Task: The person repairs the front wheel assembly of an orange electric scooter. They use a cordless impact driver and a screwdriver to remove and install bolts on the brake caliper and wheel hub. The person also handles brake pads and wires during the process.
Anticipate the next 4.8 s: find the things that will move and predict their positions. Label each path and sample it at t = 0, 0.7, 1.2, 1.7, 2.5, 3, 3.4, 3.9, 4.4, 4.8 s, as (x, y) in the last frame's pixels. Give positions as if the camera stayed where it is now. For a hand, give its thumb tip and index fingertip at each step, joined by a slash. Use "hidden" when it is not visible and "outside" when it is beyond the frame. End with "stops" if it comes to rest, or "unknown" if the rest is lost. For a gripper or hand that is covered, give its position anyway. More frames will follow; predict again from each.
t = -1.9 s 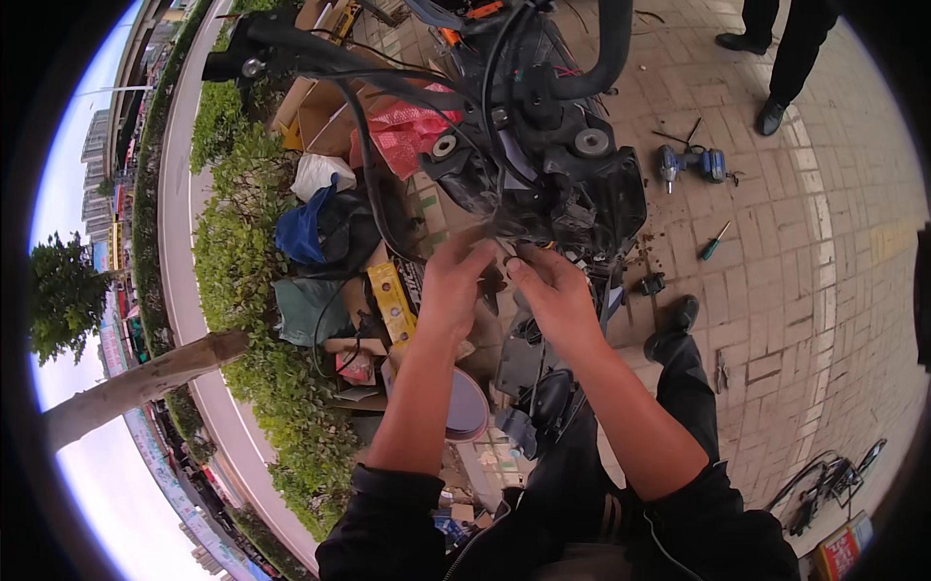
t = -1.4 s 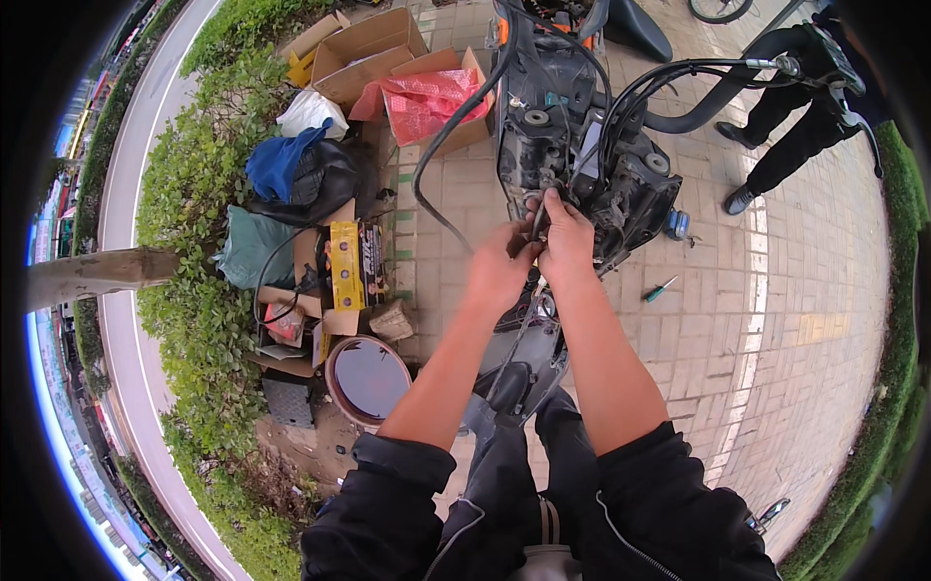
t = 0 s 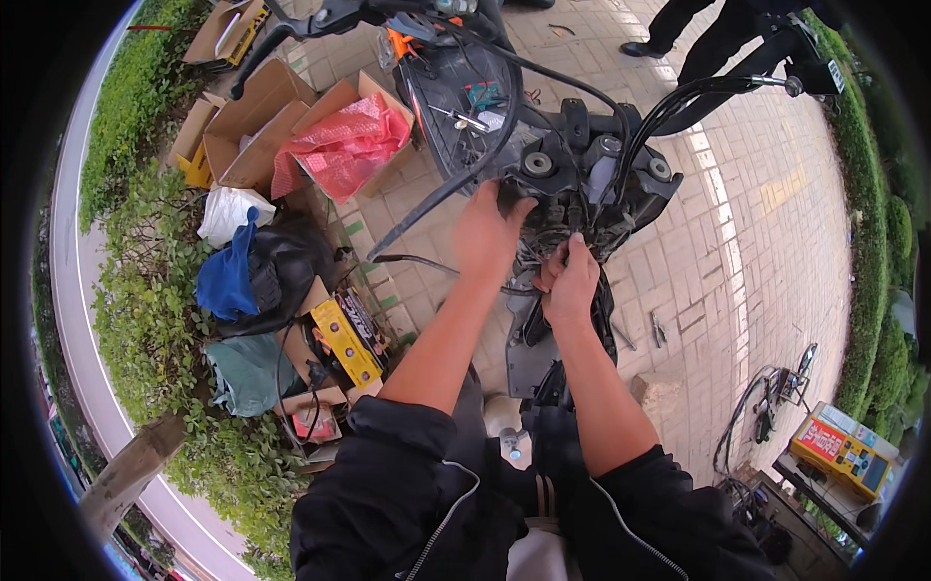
black brake hose: (531, 288) (473, 293) (470, 310) (552, 293) (549, 284) (547, 304) (579, 278) (593, 335) (591, 309) (574, 292)
left hand: (530, 198)/(496, 180) (580, 208)/(558, 230) (572, 224)/(571, 246) (561, 268)/(566, 273) (559, 307)/(564, 305) (550, 317)/(548, 319) (579, 288)/(572, 297) (441, 187)/(461, 193) (531, 153)/(548, 165) (549, 176)/(556, 185)
right hand: (578, 233)/(563, 255) (570, 243)/(545, 255) (566, 267)/(546, 283) (563, 291)/(551, 293) (553, 326)/(544, 309) (540, 376)/(530, 361) (580, 364)/(570, 360) (591, 360)/(578, 359) (583, 334)/(570, 332) (561, 320)/(548, 316)

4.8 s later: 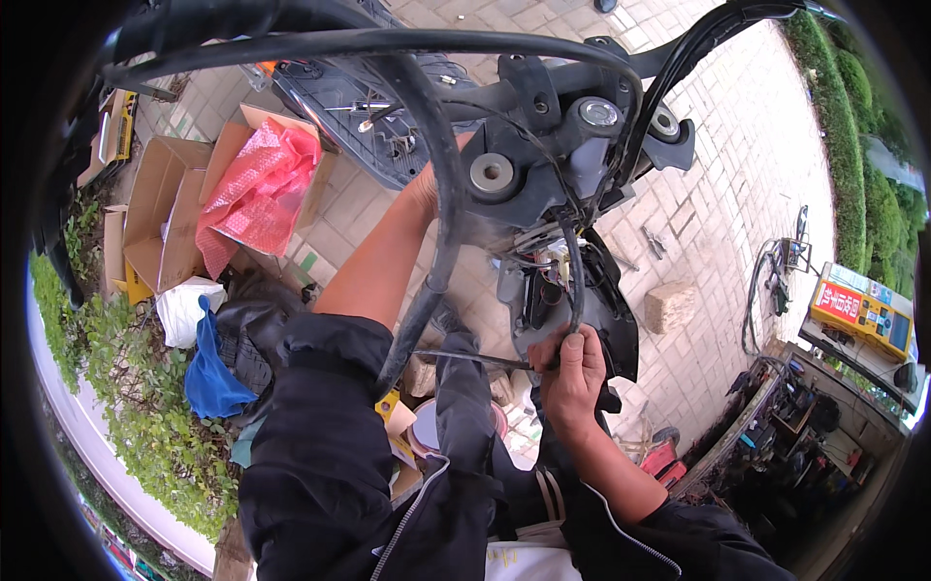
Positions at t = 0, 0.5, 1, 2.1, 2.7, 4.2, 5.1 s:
black brake hose: (576, 290) (572, 271) (534, 274) (537, 320) (529, 310) (461, 189) (532, 171)
left hand: (497, 149)/(508, 154) (507, 150)/(514, 156) (515, 154)/(521, 163) (533, 269)/(527, 289) (518, 247)/(516, 241) (451, 405)/(450, 413) (528, 319)/(519, 321)
right hand: (574, 338)/(556, 333) (568, 301)/(550, 303) (560, 212)/(545, 224) (542, 235)/(539, 229) (655, 218)/(646, 214) (563, 174)/(547, 171) (549, 172)/(543, 164)

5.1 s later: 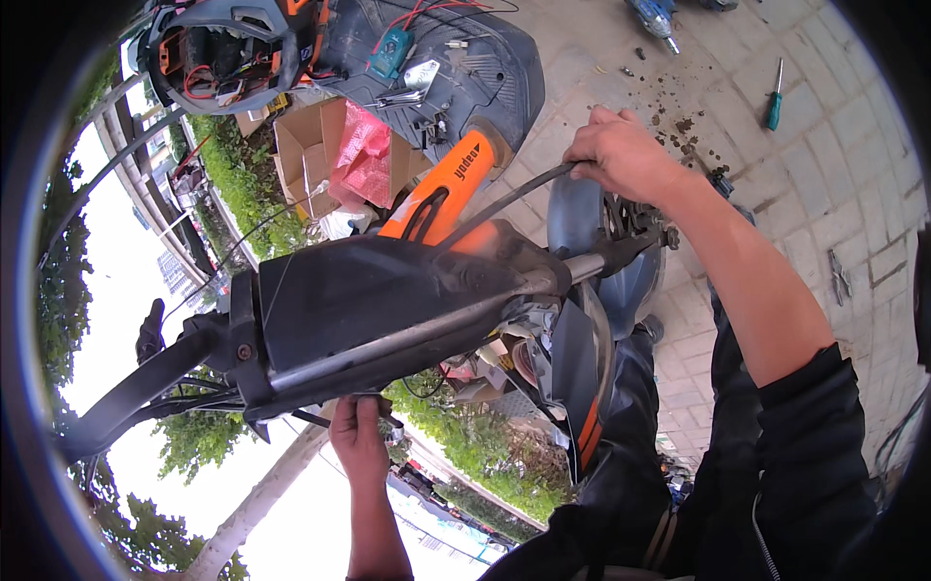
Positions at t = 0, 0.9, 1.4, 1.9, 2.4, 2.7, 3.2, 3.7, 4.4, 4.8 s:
black brake hose: (502, 203) (554, 199) (537, 192) (554, 198) (585, 219) (578, 202) (582, 177) (559, 113) (561, 174) (567, 183)
scooter handlebar and front fork assembly: (400, 320) (400, 320) (400, 320) (400, 320) (400, 320) (400, 320) (400, 320) (400, 320) (388, 249) (380, 244)
left hand: (370, 397)/(377, 391) (362, 391)/(345, 382) (356, 402)/(342, 386) (336, 399)/(322, 385) (343, 383)/(330, 372) (344, 385)/(332, 376) (338, 356)/(314, 357) (303, 376)/(288, 372) (267, 340)/(273, 333) (252, 358)/(240, 337)
right hand: (579, 179)/(574, 165) (638, 200)/(637, 184) (610, 176)/(611, 162) (631, 172)/(634, 165) (648, 178)/(655, 171) (648, 161)/(656, 153) (665, 139)/(673, 127) (652, 132)/(653, 118) (651, 154)/(653, 138) (651, 159)/(652, 145)

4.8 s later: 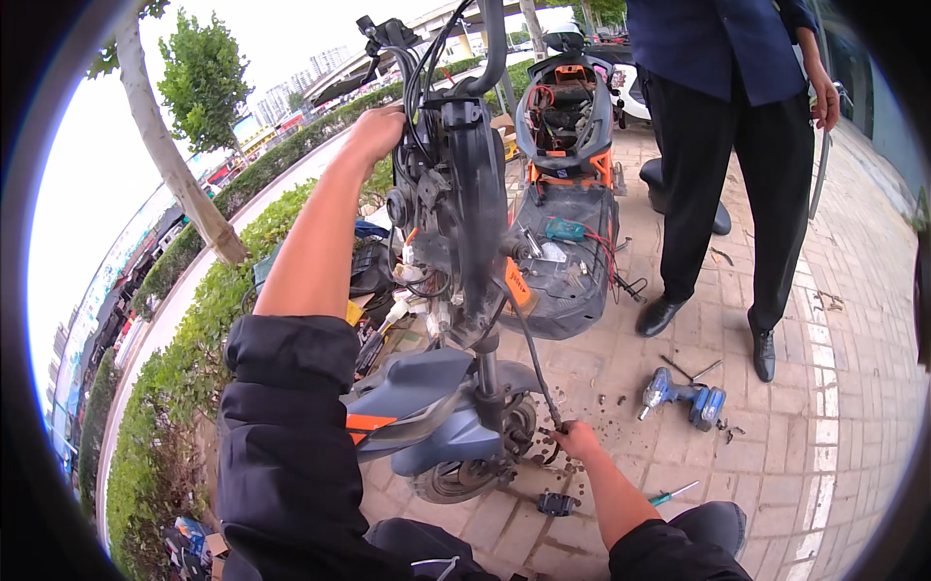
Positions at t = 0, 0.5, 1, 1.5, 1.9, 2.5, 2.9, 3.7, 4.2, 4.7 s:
black brake hose: (531, 349) (557, 347) (575, 367) (558, 375) (555, 373) (546, 391) (545, 389) (540, 393) (548, 398) (543, 405)
scooter handlebar and front fork assembly: (458, 225) (477, 366) stops
left hand: (403, 115)/(405, 111) (327, 213)/(349, 196) (574, 504)/(572, 513) (570, 484)/(575, 488) (536, 434)/(534, 438) (540, 433)/(533, 420) (524, 435)/(519, 424) stops
right hand: (551, 435)/(561, 434) (565, 419)/(573, 430) (561, 398)/(561, 410) (552, 390)/(555, 397) (544, 396)/(550, 401) (532, 409)/(534, 421) (538, 409)/(536, 421) (625, 428)/(629, 426) (630, 383)/(634, 380) (625, 392)/(628, 395)

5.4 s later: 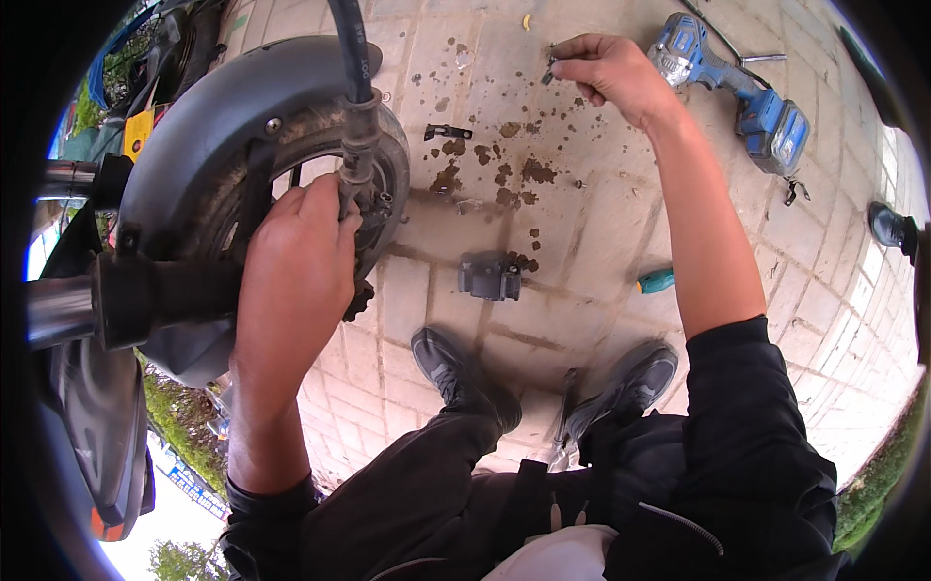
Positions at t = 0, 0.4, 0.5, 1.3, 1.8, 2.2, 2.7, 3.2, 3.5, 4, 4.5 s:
black brake hose: (359, 123) (350, 110) (337, 92) (316, 118) (334, 111) (307, 184) (381, 239) (361, 236) (344, 184) (341, 78) (343, 69)
short dark banjo bolt: (550, 71) (473, 137) (462, 128) (425, 191) (437, 192) (433, 212) (424, 219) (411, 217) (425, 216) (505, 236) (507, 253)
small metal washer: hidden hidden hidden hidden hidden hidden hidden hidden (432, 75) (545, 233) (524, 238)
left hand: (349, 220)/(342, 197) (359, 204)/(352, 185) (360, 189)/(354, 169) (361, 211)/(361, 186) (379, 206)/(384, 181) (368, 241)/(371, 221) (366, 278)/(370, 253) (359, 270)/(362, 247) (372, 248)/(373, 222) (441, 171)/(434, 159) (447, 167)/(438, 159)
right hand: (557, 72)/(556, 63) (485, 135)/(478, 117) (474, 130)/(466, 114) (438, 189)/(427, 169) (452, 182)/(439, 171) (448, 68)/(443, 61) (373, 88)/(374, 90) (387, 92)/(385, 100) (450, 73)/(452, 78) (552, 237)/(545, 232) (530, 253)/(531, 240)

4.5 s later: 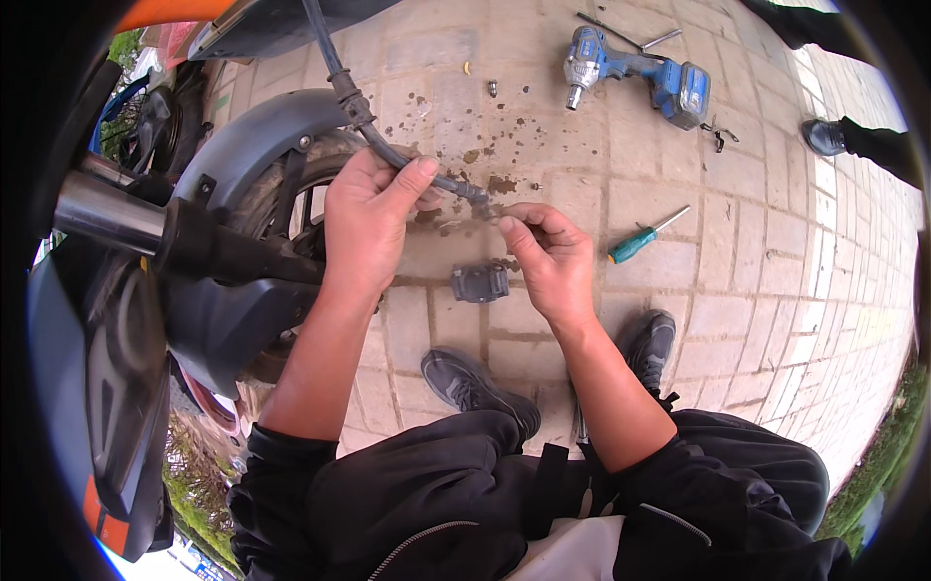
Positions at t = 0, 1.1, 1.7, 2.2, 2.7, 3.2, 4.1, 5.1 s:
black brake hose: (352, 102) (368, 96) (377, 99) (382, 99) (360, 101) (341, 126) (357, 118) (356, 114)
short dark banjo bolt: (482, 202) (485, 212) (477, 223) (471, 218) (391, 178) (379, 202) (374, 200) hidden
small metal washer: (496, 215) (514, 185) (475, 210) (471, 207) hidden hidden hidden hidden
left hand: (429, 158)/(422, 160) (444, 173)/(435, 169) (435, 189)/(427, 179) (430, 191)/(422, 177) (380, 160)/(366, 151) (370, 186)/(363, 175) (375, 177)/(351, 175) (367, 182)/(351, 171)
right hand: (503, 224)/(502, 216) (516, 189)/(514, 197) (483, 209)/(472, 201) (483, 205)/(470, 191) (402, 173)/(395, 163) (388, 198)/(378, 190) (381, 200)/(375, 196) (510, 62)/(493, 50)

